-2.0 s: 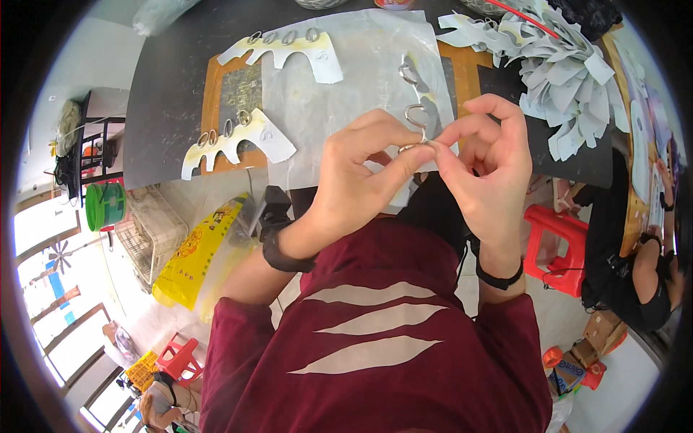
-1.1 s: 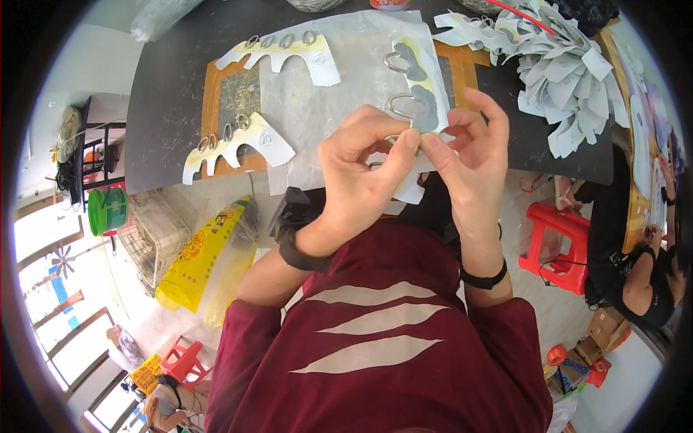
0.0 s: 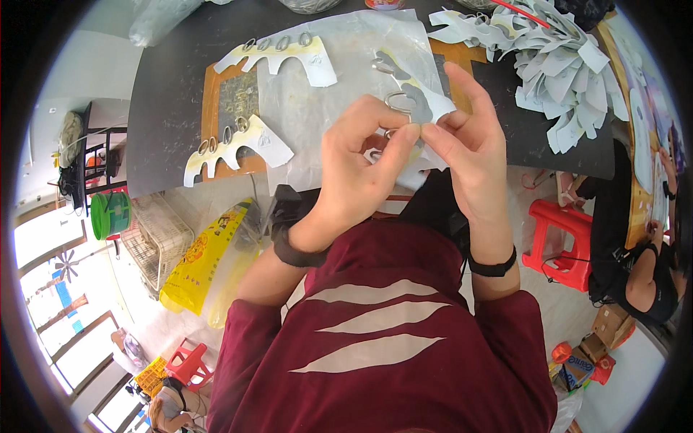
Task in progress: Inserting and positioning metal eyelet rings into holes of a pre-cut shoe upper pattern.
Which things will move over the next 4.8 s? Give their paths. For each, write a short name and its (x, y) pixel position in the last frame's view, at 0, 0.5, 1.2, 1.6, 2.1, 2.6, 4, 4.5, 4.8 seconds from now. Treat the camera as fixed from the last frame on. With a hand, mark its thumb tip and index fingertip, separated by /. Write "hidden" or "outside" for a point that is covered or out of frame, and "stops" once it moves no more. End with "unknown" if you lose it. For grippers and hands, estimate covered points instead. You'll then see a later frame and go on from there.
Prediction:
white shoe upper piece with metal rings: (421, 123) (420, 127) (422, 123) (424, 129) (424, 132) (427, 138) (443, 146) (439, 146) (436, 145)
left hand: (411, 136)/(407, 132) (415, 143)/(413, 141) (413, 131)/(408, 133) (414, 140)/(409, 145) (401, 124)/(414, 135) (414, 134)/(417, 144) (431, 139)/(435, 143) (425, 137)/(430, 145) (419, 138)/(421, 125)
right hand: (427, 132)/(452, 74) (431, 123)/(419, 87) (423, 135)/(447, 83) (424, 141)/(461, 82) (433, 127)/(449, 83) (424, 148)/(426, 109) (444, 165)/(441, 151) (440, 168)/(431, 146) (440, 170)/(422, 152)

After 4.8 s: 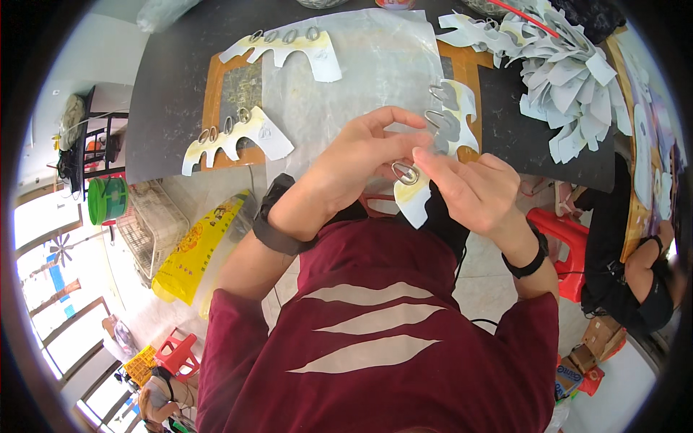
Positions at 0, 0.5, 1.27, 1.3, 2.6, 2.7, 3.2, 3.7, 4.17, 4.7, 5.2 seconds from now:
white shoe upper piece with metal rings: (439, 147) (435, 140) (419, 120) (418, 120) (389, 129) (389, 129) (390, 126) (389, 127) stops
left hand: (422, 139)/(424, 126) (417, 132)/(413, 105) (408, 138)/(382, 95) (408, 138)/(382, 95) (402, 133)/(399, 119) (401, 132)/(400, 120) (400, 135)/(400, 126) (402, 136)/(401, 128) (399, 135)/(402, 130) (400, 131)/(396, 126) (400, 126)/(395, 122)
right hand: (440, 173)/(424, 153) (451, 181)/(438, 169) (425, 144)/(458, 90) (420, 143)/(452, 90) (425, 132)/(398, 90) (424, 141)/(407, 99) (428, 131)/(405, 93) (427, 131)/(400, 95) (421, 134)/(402, 97) (424, 132)/(411, 101) (424, 127)/(410, 94)

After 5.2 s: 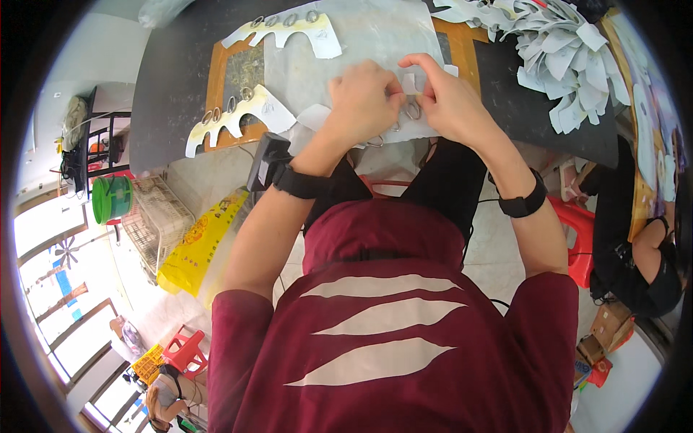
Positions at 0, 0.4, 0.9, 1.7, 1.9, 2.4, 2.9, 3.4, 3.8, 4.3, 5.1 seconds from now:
white shoe upper piece with metal rings: (386, 102) (384, 96) (384, 94) (404, 123) (406, 138) (404, 148) (408, 157) (411, 161) (408, 163) (414, 159) (420, 115)
left hand: (401, 100)/(395, 96) (398, 95)/(391, 90) (395, 92)/(389, 80) (404, 116)/(404, 88) (405, 127)/(410, 97) (423, 144)/(417, 151) (410, 156)/(416, 161) (421, 145)/(426, 149) (426, 168)/(428, 167) (434, 159)/(437, 159) (415, 119)/(424, 135)
right hand: (424, 100)/(409, 68) (420, 99)/(410, 70) (423, 88)/(426, 71) (430, 112)/(423, 96) (439, 124)/(434, 106) (442, 129)/(431, 106) (446, 149)/(438, 120) (443, 147)/(435, 121) (432, 153)/(429, 117) (441, 123)/(418, 95) (441, 125)/(456, 101)

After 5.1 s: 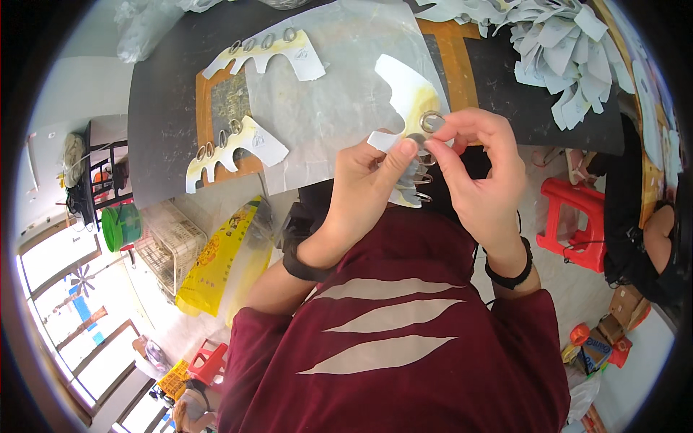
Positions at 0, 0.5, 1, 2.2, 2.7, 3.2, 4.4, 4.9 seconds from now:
white shoe upper piece with metal rings: (412, 136) (413, 137) (412, 146) (438, 152) (454, 169) (473, 159) (465, 173) (429, 188)
left hand: (407, 142)/(419, 154) (423, 152)/(420, 155) (426, 164)/(413, 155) (435, 160)/(440, 154) (453, 180)/(455, 171) (476, 178)/(474, 171) (460, 194)/(460, 176) (445, 187)/(445, 175)
right hand: (435, 145)/(448, 120) (431, 148)/(445, 105) (435, 143)/(455, 95) (460, 156)/(462, 166) (483, 165)/(479, 179) (497, 162)/(498, 176) (494, 169)/(488, 183) (454, 188)/(463, 191)

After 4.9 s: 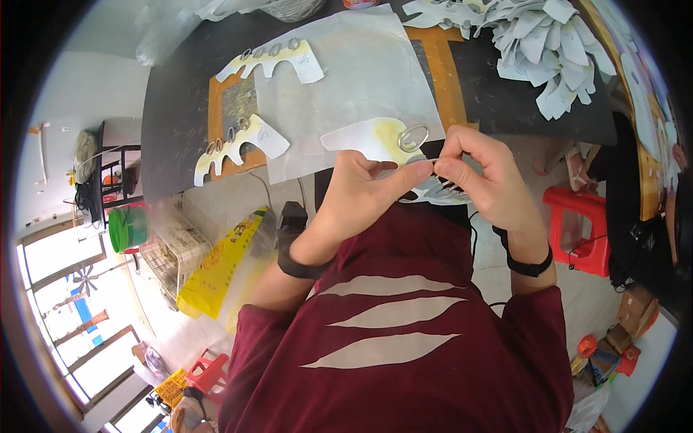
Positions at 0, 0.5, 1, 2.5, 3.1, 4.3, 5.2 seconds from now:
white shoe upper piece with metal rings: (414, 165) (388, 159) (399, 187) (396, 135) (388, 123) (382, 122) (382, 113)
left hand: (427, 160)/(428, 152) (399, 154)/(407, 162) (409, 173)/(420, 170) (404, 149)/(403, 146) (390, 124)/(392, 123) (381, 127)/(375, 118) (382, 121)/(365, 102)
right hand: (437, 164)/(447, 169) (419, 165)/(432, 168) (423, 176)/(427, 180) (413, 128)/(421, 142) (411, 110)/(416, 131) (404, 126)/(420, 113) (413, 112)/(404, 100)

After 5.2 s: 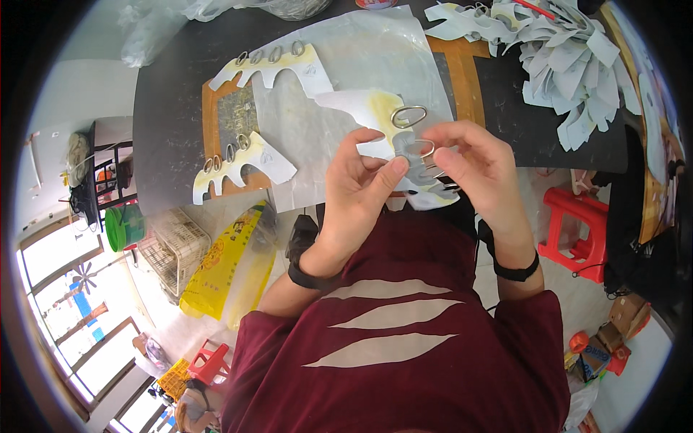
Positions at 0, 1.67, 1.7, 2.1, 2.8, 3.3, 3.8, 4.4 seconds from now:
white shoe upper piece with metal rings: (403, 149) (424, 153) (424, 155) (429, 164) (427, 170) (427, 172) (428, 176) (428, 158)
left hand: (402, 160)/(382, 130) (441, 167)/(441, 148) (442, 168)/(443, 149) (436, 177)/(437, 164) (423, 150)/(426, 164) (423, 163)/(427, 171) (425, 179)/(424, 192) (424, 141)/(427, 140)
right hand: (438, 154)/(428, 137) (448, 142)/(449, 141) (449, 142)/(449, 141) (451, 145)/(451, 144) (451, 154)/(451, 153) (447, 148)/(445, 150) (452, 155)/(445, 159) (424, 109)/(426, 100)

